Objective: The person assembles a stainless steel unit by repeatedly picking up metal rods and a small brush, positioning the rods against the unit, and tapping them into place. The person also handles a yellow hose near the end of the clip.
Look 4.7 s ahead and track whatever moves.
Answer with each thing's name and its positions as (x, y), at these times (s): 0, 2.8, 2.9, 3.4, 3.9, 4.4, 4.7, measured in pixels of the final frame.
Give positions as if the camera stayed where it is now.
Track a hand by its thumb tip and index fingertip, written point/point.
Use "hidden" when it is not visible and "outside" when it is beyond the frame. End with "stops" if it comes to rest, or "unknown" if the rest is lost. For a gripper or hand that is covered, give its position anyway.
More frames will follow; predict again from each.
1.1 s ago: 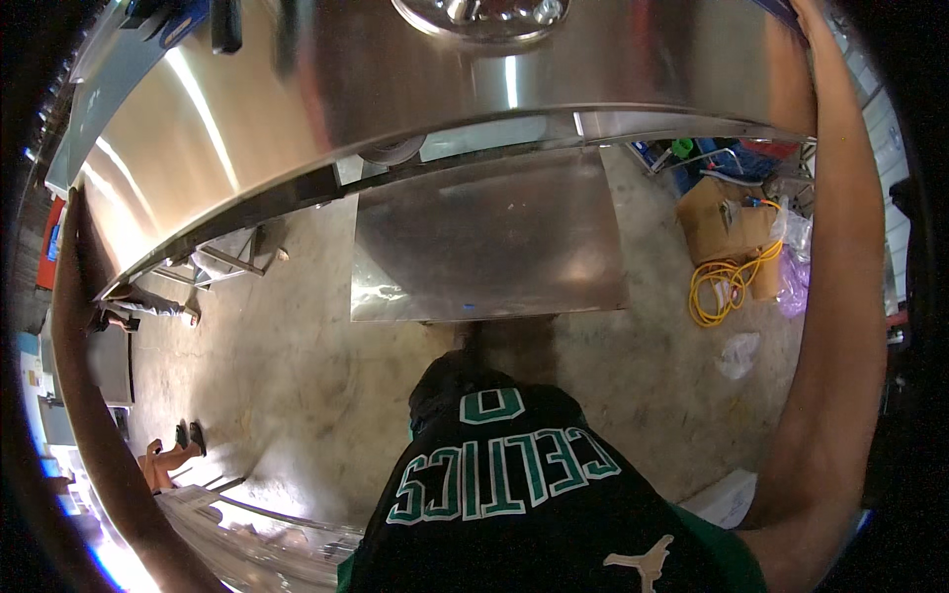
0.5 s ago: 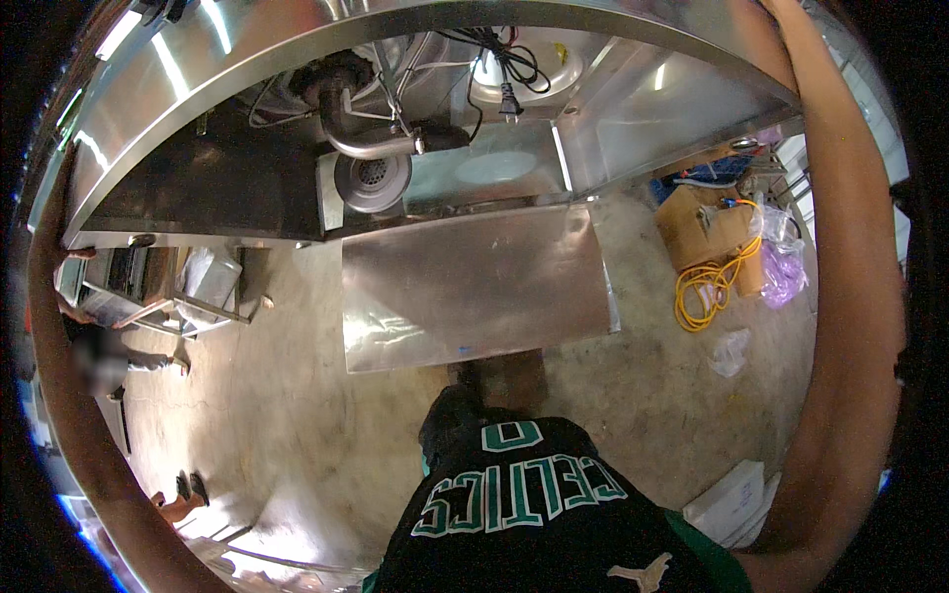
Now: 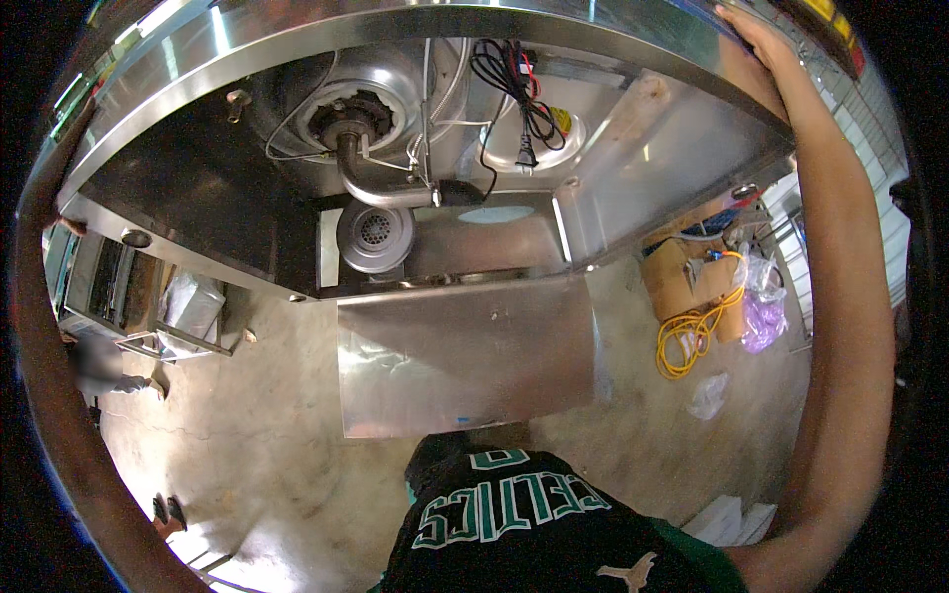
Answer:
stainless steel wok stove unit: (430, 141) (451, 157) stops
left hand: (81, 95)/(95, 120) (483, 587)/(484, 587) (485, 588)/(487, 589) outside outside/(464, 589) outside outside

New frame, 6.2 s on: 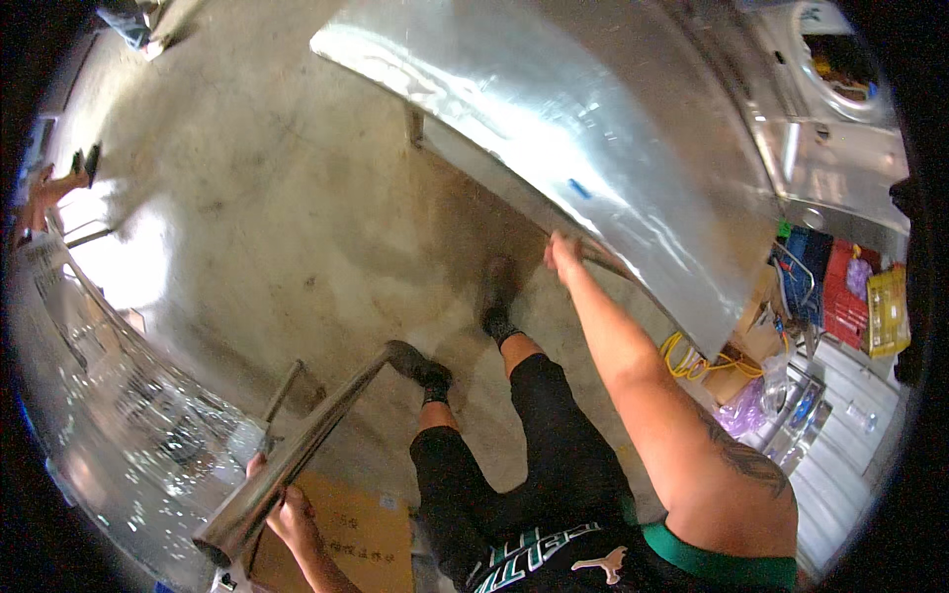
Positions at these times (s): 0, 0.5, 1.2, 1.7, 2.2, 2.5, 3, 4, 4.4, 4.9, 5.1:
stainless steel tube leg: (297, 452) (319, 437) (373, 411) (354, 421) (361, 399) (365, 399) (350, 414) hidden hidden outside outside
small wooden-handled brush: hidden (575, 187) (582, 183) (588, 189) (571, 193) (575, 194) (578, 230) hidden hidden outside (584, 19)
left hand: (287, 482)/(249, 458) (326, 469)/(297, 461) (376, 441)/(354, 432) (352, 443)/(341, 431) (373, 422)/(340, 410) (383, 423)/(348, 408) (367, 427)/(331, 412) unknown
right hand: (551, 230)/(548, 243) (545, 185)/(568, 200) (559, 184)/(587, 181) (574, 207)/(591, 198) (578, 201)/(578, 196) (581, 204)/(582, 197) (581, 242)/(580, 242) unknown

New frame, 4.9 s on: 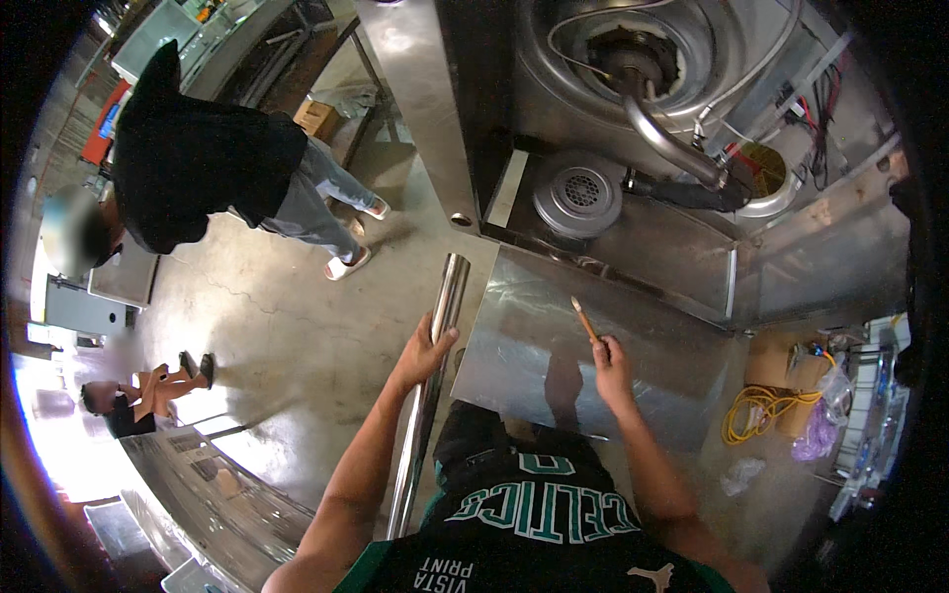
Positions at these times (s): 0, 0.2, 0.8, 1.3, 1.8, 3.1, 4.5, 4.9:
stainless steel tube leg: (423, 397) (420, 366) (415, 336) (419, 339) (432, 357) (424, 324) (441, 273) (444, 269)
small wooden-handled brush: (587, 325) (563, 325) stops
left hand: (456, 330)/(441, 320) (445, 286)/(439, 287) (439, 276)/(445, 284) (439, 270)/(447, 280) (452, 270)/(452, 278) (411, 436)/(393, 433) (428, 367)/(413, 371) (429, 367)/(413, 372)
right hand: (596, 341)/(595, 345) (567, 341)/(578, 332) (492, 179)/(519, 144) (415, 103)/(420, 105) (412, 113)/(422, 114) (398, 115)/(415, 117) stops

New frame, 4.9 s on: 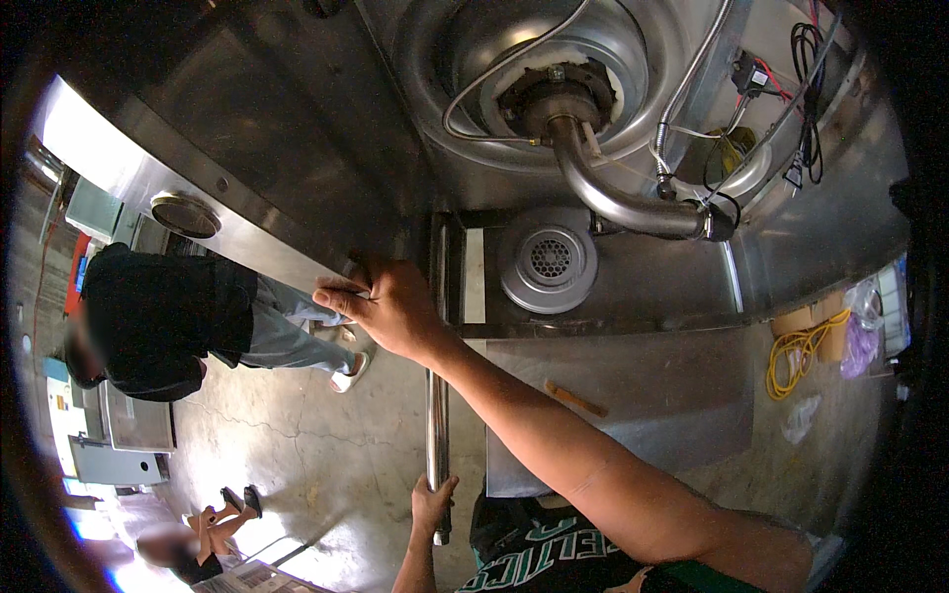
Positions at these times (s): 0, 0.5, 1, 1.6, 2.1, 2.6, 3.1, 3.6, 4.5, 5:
stainless steel tube leg: (437, 378) (433, 381) (435, 380) (435, 379) (436, 379) (436, 375) (436, 390) (432, 406) stops
small wooden-handled brush: (575, 399) (575, 399) (575, 399) (575, 399) (575, 399) (575, 399) (575, 399) (567, 386) outside outside
left hand: (455, 478)/(443, 485) (446, 482)/(434, 487) (447, 480)/(435, 485) (448, 478)/(438, 483) (452, 470)/(432, 482) (455, 463)/(444, 471) (449, 470)/(428, 456) (485, 582)/(480, 581) outside outside
right hand: (319, 297)/(335, 287) (317, 300)/(338, 297) (319, 302)/(338, 294) (319, 303)/(335, 293) (321, 303)/(334, 296) (321, 302)/(334, 295) (433, 325)/(444, 267) (580, 401)/(586, 388) outside outside

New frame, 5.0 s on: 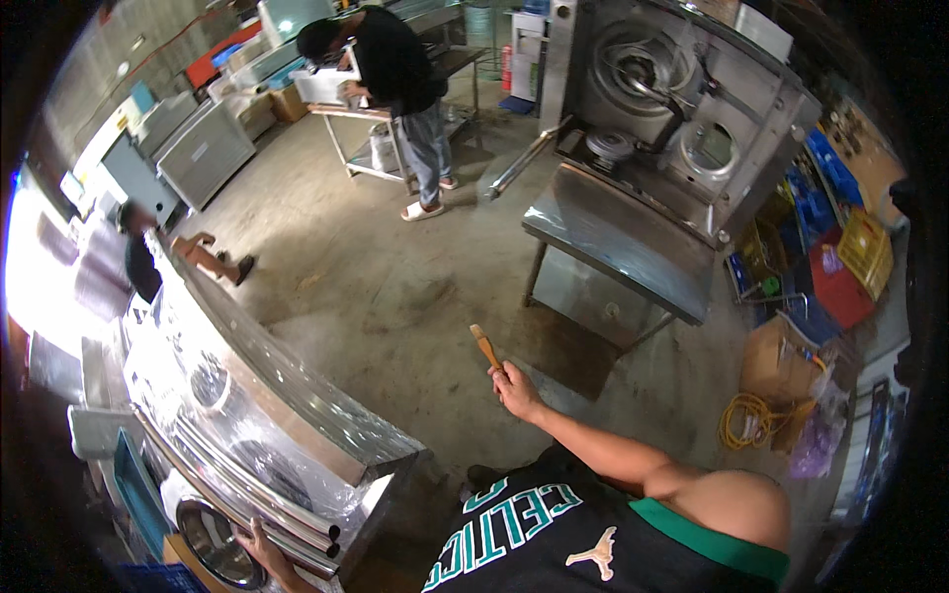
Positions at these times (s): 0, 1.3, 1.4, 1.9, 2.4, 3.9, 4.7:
stainless steel tube leg: (215, 501) (569, 289) (595, 275) (632, 244) (577, 211) (499, 37) (509, 9)
small wooden-handled brush: (488, 350) (693, 321) (699, 304) (742, 170) (692, 138) hidden hidden
left hand: (243, 519)/(233, 513) (598, 320)/(579, 299) (620, 296)/(589, 269) (640, 263)/(615, 215) (583, 212)/(574, 208) (506, 42)/(495, 31) (527, 19)/(515, 2)
right hand: (495, 372)/(492, 376) (688, 338)/(679, 337) (701, 324)/(694, 320) (745, 201)/(749, 190) (700, 165)/(706, 159) (574, 68)/(591, 60) (550, 38)/(552, 44)

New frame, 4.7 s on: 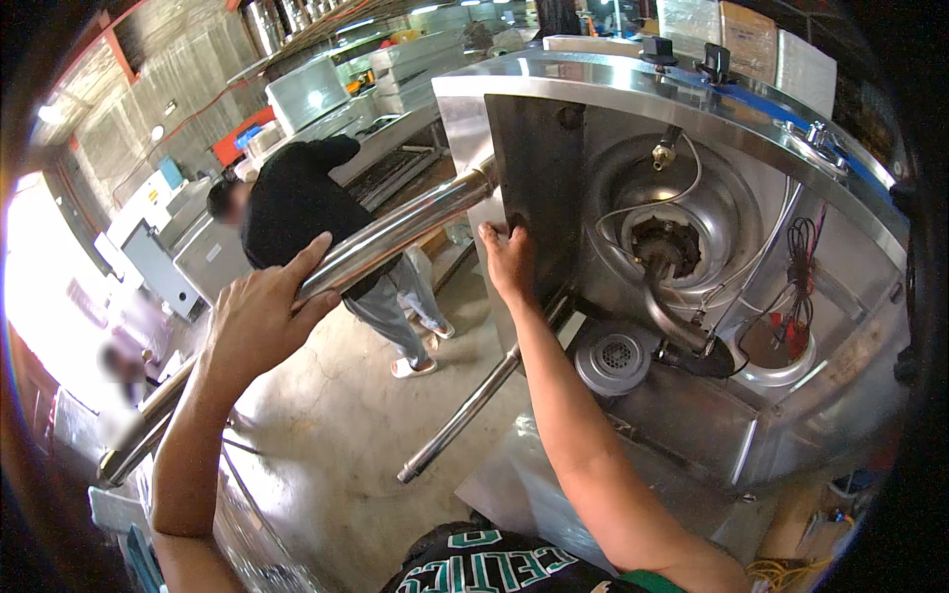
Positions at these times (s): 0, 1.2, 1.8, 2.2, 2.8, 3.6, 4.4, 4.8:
stainless steel tube leg: (289, 289) (335, 277) (361, 267) (366, 271) (394, 242) stops
left hand: (335, 300)/(320, 240) (419, 272)/(379, 239) (406, 271)/(392, 229) (216, 449)/(193, 422) (259, 395)/(239, 375) (256, 403)/(240, 381) (255, 393)/(239, 373) (257, 396)/(239, 372)

